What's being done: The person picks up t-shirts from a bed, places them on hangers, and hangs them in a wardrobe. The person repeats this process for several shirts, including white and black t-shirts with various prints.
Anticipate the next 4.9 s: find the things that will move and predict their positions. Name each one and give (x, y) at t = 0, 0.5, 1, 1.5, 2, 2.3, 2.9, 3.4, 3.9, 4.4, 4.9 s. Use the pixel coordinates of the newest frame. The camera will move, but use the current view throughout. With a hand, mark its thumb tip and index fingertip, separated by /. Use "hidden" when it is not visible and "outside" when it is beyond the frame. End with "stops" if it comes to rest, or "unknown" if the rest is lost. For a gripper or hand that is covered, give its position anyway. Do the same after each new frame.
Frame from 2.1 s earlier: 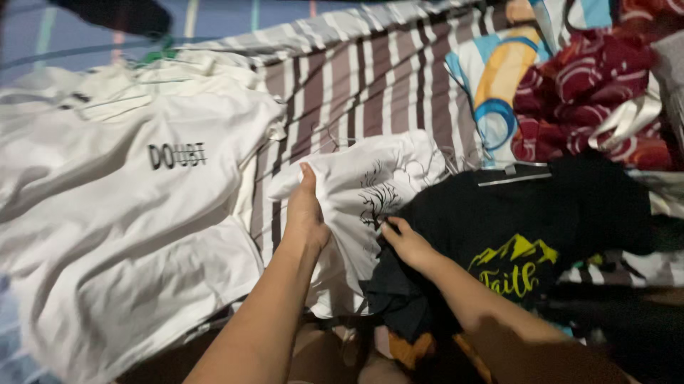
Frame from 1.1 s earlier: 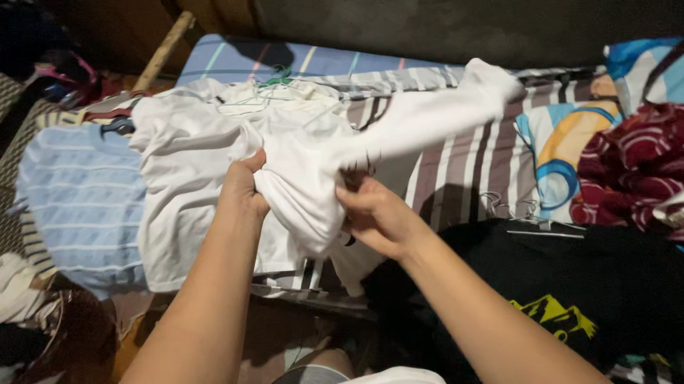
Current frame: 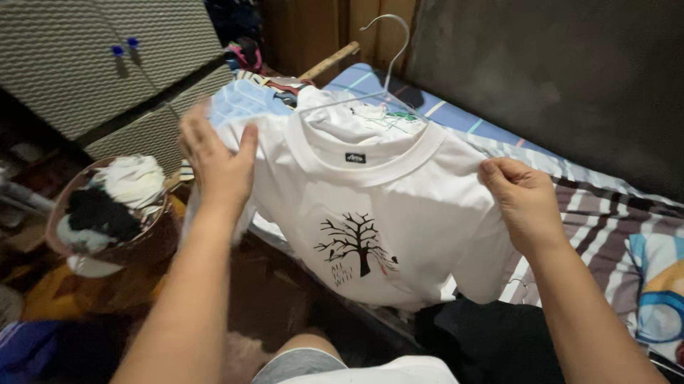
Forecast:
white tree-print t-shirt on a hanger: (353, 219) (354, 179) (347, 147) (353, 122) (326, 140) (314, 130) (292, 128) stops
black t-shirt with yellow Faith print on a hanger: (502, 341) (502, 341) (502, 341) (502, 341) (502, 341) (502, 341) (502, 341) (468, 370) (493, 373) (454, 352) (418, 273)
left hand: (254, 130)/(213, 106) (286, 173)/(297, 186) (269, 131)/(280, 140) (293, 62)/(303, 64) (289, 127)/(292, 108) (300, 122)/(294, 105) (404, 270)/(398, 256) (437, 289)/(431, 283) (459, 289)/(452, 284) (441, 238)/(456, 192) (392, 136)/(393, 131)
right hand: (483, 163)/(475, 167) (501, 113)/(498, 117) (496, 120)/(499, 133) (491, 74)/(499, 80) (301, 174)/(310, 171) (334, 190)/(341, 191) (446, 329)/(447, 331) (557, 304)/(569, 308) (605, 356)/(634, 342) (561, 355)/(570, 338) (545, 276)/(549, 262)

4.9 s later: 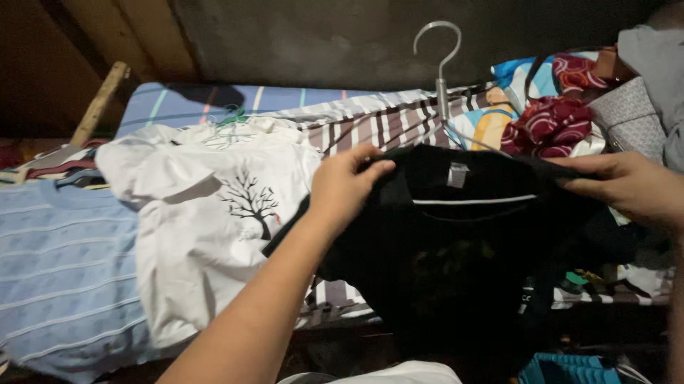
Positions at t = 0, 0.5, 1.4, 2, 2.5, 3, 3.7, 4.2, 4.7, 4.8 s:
black t-shirt with yellow Faith print on a hanger: (454, 256) (414, 269) (256, 329) outside outside outside outside outside hidden hidden
left hand: (389, 167)/(377, 163) (323, 161)/(310, 153) outside outside outside outside unknown
right hand: (562, 184)/(547, 172) (445, 146)/(450, 155) (196, 218)/(192, 211) (26, 328)/(28, 311) outside outside outside unknown

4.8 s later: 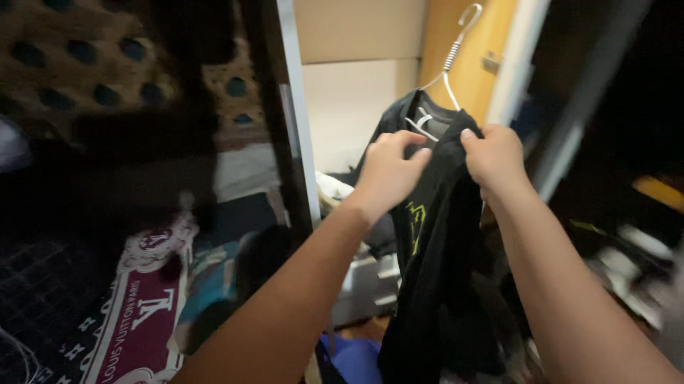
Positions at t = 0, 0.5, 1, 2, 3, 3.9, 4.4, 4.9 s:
black t-shirt with yellow Faith print on a hanger: (438, 229) (403, 157) (391, 111) (424, 142) (424, 115) (420, 126) stops
left hand: (426, 153)/(419, 141) (480, 69)/(468, 57) (484, 46)/(472, 38) (480, 55)/(467, 51) (471, 93)/(461, 78) (476, 105)/(464, 93) (488, 107)/(474, 92) (490, 108)/(478, 94)
right hand: (463, 133)/(462, 142) (460, 47)/(457, 58) (456, 22)/(453, 35) (463, 29)/(465, 28) (479, 49)/(484, 38) (479, 63)/(484, 34) (475, 64)/(484, 42) (483, 83)/(498, 50)

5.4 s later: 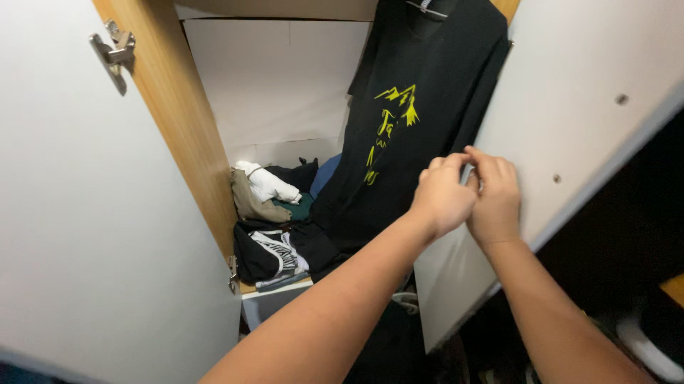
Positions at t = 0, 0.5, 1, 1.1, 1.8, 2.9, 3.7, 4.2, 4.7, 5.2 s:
left hand: (476, 175)/(467, 155) (388, 278)/(392, 229) outside/(307, 370) outside unknown
right hand: (473, 172)/(468, 151) (433, 228)/(427, 201) (317, 378)/(320, 326) outside unknown

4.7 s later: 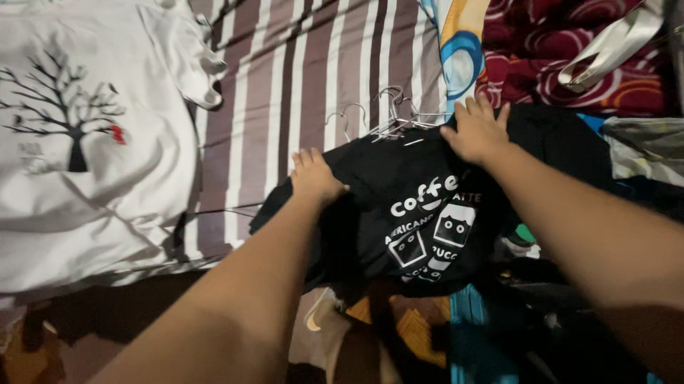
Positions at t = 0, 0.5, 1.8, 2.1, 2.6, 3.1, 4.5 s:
black t-shirt with white coffee print on a hanger: (417, 213) (410, 204) (326, 121) (287, 86) (273, 61) (271, 36) outside
bunch of black t-shirts on wire hangers: (363, 176) (352, 170) (254, 61) (208, 6) (216, 7) outside outside
left hand: (348, 189)/(311, 148) (322, 195)/(295, 166) (211, 72)/(205, 51) (166, 16)/outside (184, 18)/outside (231, 32)/(215, 9) outside
right hand: (440, 132)/(457, 101) (414, 138)/(426, 107) (371, 12)/outside outside outside outside outside

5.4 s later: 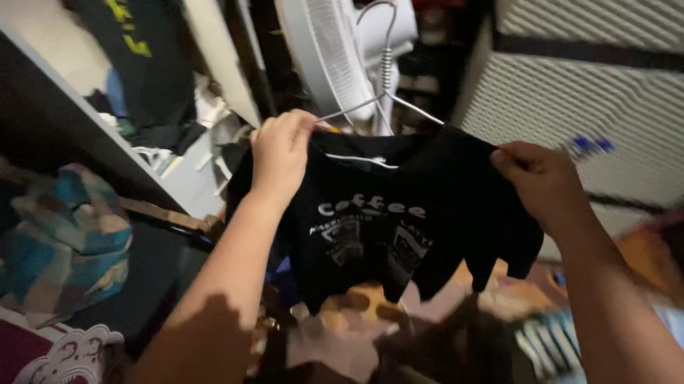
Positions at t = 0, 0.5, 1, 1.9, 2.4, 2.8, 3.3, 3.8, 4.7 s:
black t-shirt with white coffee print on a hanger: (379, 224) (320, 142) (227, 90) outside outside outside outside outside outside
left hand: (316, 127)/(313, 130) (230, 51)/(231, 58) (169, 28)/(147, 7) outside outside outside outside outside outside
right hand: (495, 161)/(492, 158) (374, 60)/(369, 74) (251, 7)/(254, 17) outside outside outside outside outside outside

